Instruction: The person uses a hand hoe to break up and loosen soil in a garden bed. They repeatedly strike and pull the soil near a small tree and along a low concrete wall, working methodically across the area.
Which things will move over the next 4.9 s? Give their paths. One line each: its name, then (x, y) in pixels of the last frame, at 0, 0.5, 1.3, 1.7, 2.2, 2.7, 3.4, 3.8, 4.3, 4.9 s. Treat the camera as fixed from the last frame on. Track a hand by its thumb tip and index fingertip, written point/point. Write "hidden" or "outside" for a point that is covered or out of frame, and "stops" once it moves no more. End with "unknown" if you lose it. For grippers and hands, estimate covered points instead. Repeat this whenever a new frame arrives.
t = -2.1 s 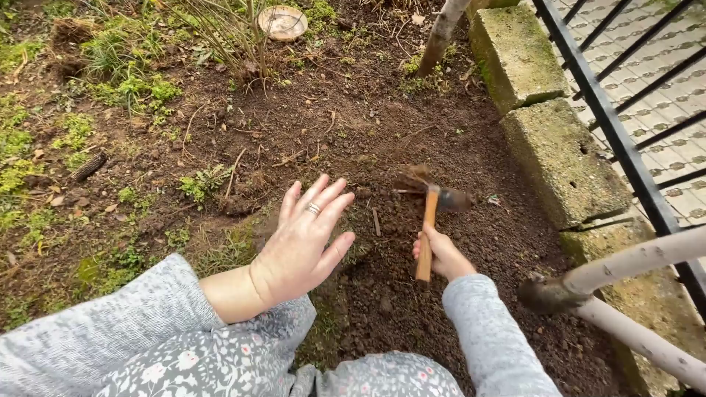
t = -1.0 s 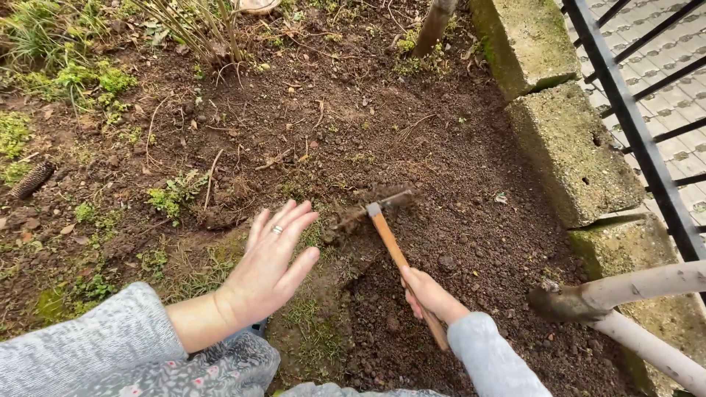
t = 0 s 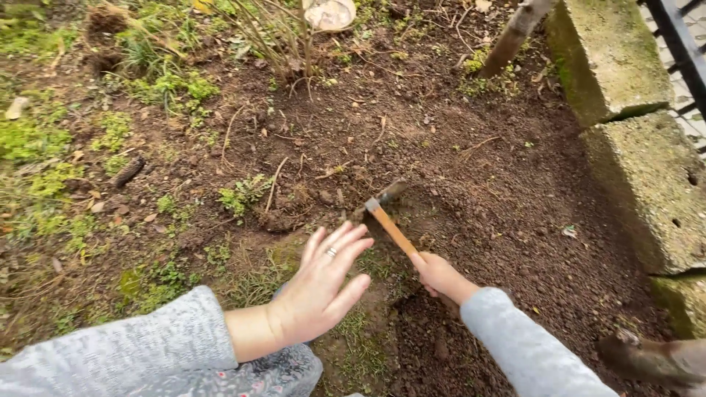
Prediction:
hand hoe with wooden handle: (398, 237) (363, 200) (319, 192) (461, 199) (522, 273) (489, 303) (487, 282) (474, 315) (454, 308) (460, 331)
left hand: (369, 276)/(375, 240) (273, 249)/(275, 208) (338, 245)/(344, 202) (429, 220)/(437, 172) (521, 173)/(535, 128) (535, 187)/(548, 149) (465, 176)/(471, 136) (458, 172)/(463, 130) (461, 166)/(464, 121) (459, 161)/(465, 116)
right hand: (411, 255)/(413, 272) (387, 217)/(386, 222) (347, 229)/(354, 235) (460, 238)/(468, 224) (518, 314)/(519, 316) (478, 344)/(473, 343) (480, 322)/(476, 322) (476, 362)/(473, 367) (458, 353)/(456, 353) (469, 380)/(464, 383)

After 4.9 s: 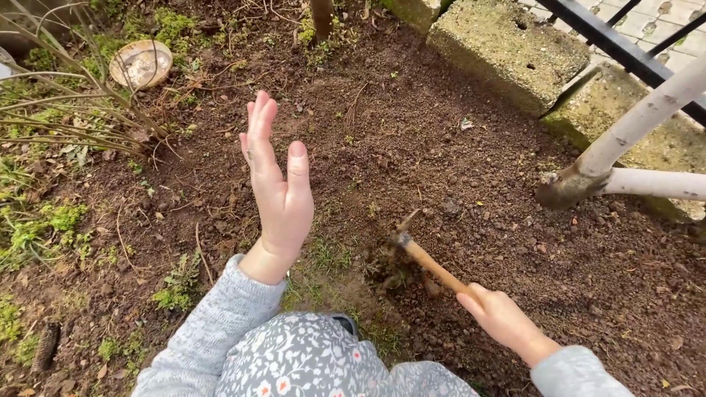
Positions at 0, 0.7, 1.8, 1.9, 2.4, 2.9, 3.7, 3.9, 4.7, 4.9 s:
hand hoe with wooden handle: (430, 265) (431, 230) (422, 230) (423, 211) (416, 241) (423, 216) (493, 184) (454, 195) (491, 162) (479, 145)
left hand: (296, 145)/(274, 102) (310, 143)/(290, 102) (303, 146)/(283, 105) (313, 146)/(295, 107) (301, 143)/(281, 104) (346, 155)/(330, 117) (400, 176)/(388, 134) (433, 164)/(429, 114) (420, 194)/(415, 152) (419, 189)/(411, 147)
right hand: (460, 298)/(460, 302) (451, 274)/(449, 277) (438, 272)/(444, 279) (440, 255)/(445, 256) (434, 284)/(444, 288) (437, 252)/(449, 257) (479, 209)/(480, 221) (448, 217)/(450, 226) (486, 185)/(485, 195) (474, 161)/(475, 173)

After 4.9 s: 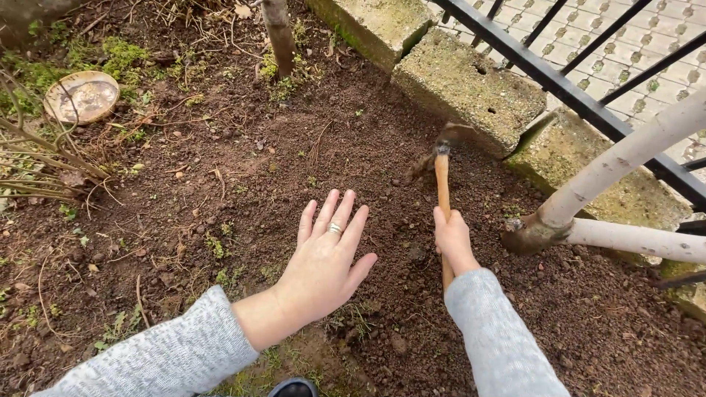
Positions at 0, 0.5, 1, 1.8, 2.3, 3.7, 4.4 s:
hand hoe with wooden handle: (443, 192) (452, 189) (465, 218) (440, 293) (376, 299) (463, 200) (455, 236)
left hand: (375, 257)/(366, 210) (373, 256)/(363, 205) (372, 256)/(362, 205) (369, 244)/(355, 190) (354, 239)/(335, 185) (325, 232)/(300, 181) (334, 232)/(314, 181)
right hand: (438, 209)/(441, 219) (443, 211)/(444, 218) (451, 237)/(451, 245) (422, 314)/(415, 320) (372, 334)/(373, 343) (449, 227)/(454, 236) (441, 258)/(443, 267)

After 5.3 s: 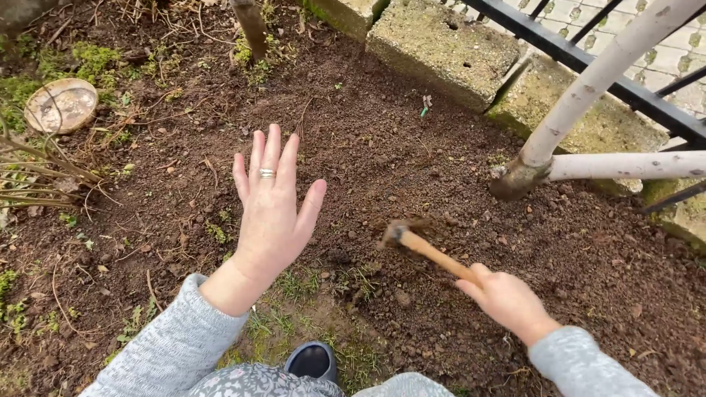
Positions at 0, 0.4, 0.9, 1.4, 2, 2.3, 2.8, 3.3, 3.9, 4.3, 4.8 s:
hand hoe with wooden handle: (434, 255) (446, 282) (434, 294) (507, 281) (559, 300) (580, 304) (540, 342) (503, 331) (512, 303) (492, 292) (423, 287)
left hand: (322, 183)/(294, 136) (313, 179)/(285, 132) (337, 170)/(310, 120) (482, 158)/(473, 110) (589, 222)/(594, 173) (595, 237)/(602, 182) (653, 338)/(651, 260) (576, 348)/(573, 280) (531, 316)/(520, 246) (463, 288)/(455, 224) (371, 300)/(371, 233)
right hand: (460, 285)/(470, 290) (477, 318)/(482, 324) (465, 330)/(468, 336) (530, 320)/(540, 334) (575, 351)/(584, 370) (594, 354)/(595, 352) (552, 392)/(557, 388) (511, 376)/(516, 380) (516, 329)/(490, 335) (496, 317)/(475, 324) (435, 315)/(428, 331)

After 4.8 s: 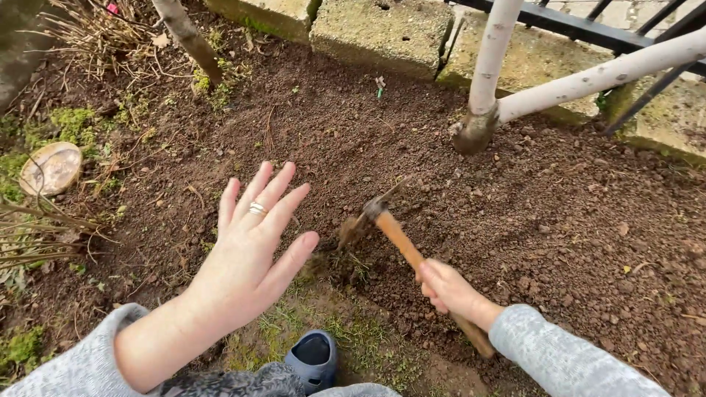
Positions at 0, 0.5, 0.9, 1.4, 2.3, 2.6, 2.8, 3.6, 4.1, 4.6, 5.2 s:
hand hoe with wooden handle: (405, 246) (387, 238) (469, 191) (446, 176) (588, 194) (534, 223) (604, 212) (534, 255) (519, 273) (526, 245) (495, 243)
left hand: (314, 237)/(309, 186) (318, 243)/(311, 188) (436, 204)/(428, 155) (415, 224)/(397, 194) (448, 247)/(436, 210) (459, 256)/(447, 217) (478, 253)/(473, 215) (454, 269)/(472, 221) (453, 250)/(469, 201) (468, 260)/(488, 213) (459, 253)/(472, 209)
right hand: (421, 268)/(418, 284) (406, 266)/(404, 273) (484, 223)/(491, 230) (454, 205)/(467, 206) (582, 207)/(562, 212) (536, 242)/(522, 252) (596, 227)/(577, 237) (532, 268)/(514, 274) (515, 298)/(500, 302) (523, 283)/(520, 288) (506, 292)/(512, 287)

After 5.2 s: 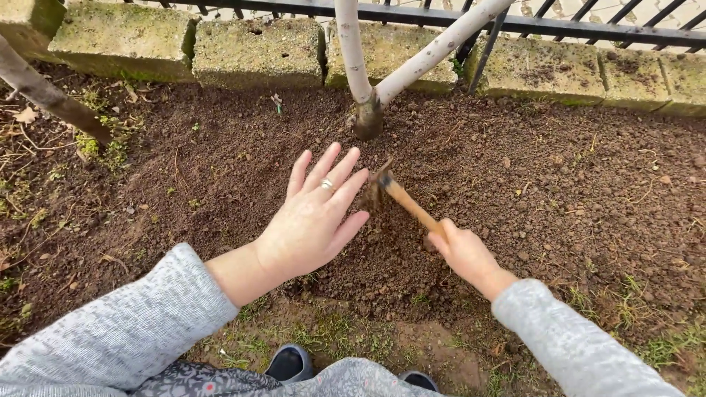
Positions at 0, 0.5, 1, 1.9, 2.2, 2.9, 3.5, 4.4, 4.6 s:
hand hoe with wooden handle: (410, 205) (459, 263) (426, 263) (370, 197) (352, 184) (349, 177) (485, 187) (461, 234) (496, 255)
left hand: (366, 215)/(365, 176) (356, 212)/(357, 171) (321, 184)/(315, 142) (286, 152)/(279, 113) (265, 146)/(254, 111) (245, 142)/(239, 119) (301, 158)/(297, 133) (410, 197)/(414, 165) (402, 194)/(405, 160)
right hand: (431, 242)/(436, 237) (486, 285)/(486, 288) (455, 283)/(461, 279) (391, 221)/(399, 217) (359, 215)/(364, 218) (350, 206)/(361, 207) (470, 202)/(466, 213) (450, 252)/(439, 254) (478, 268)/(468, 271)

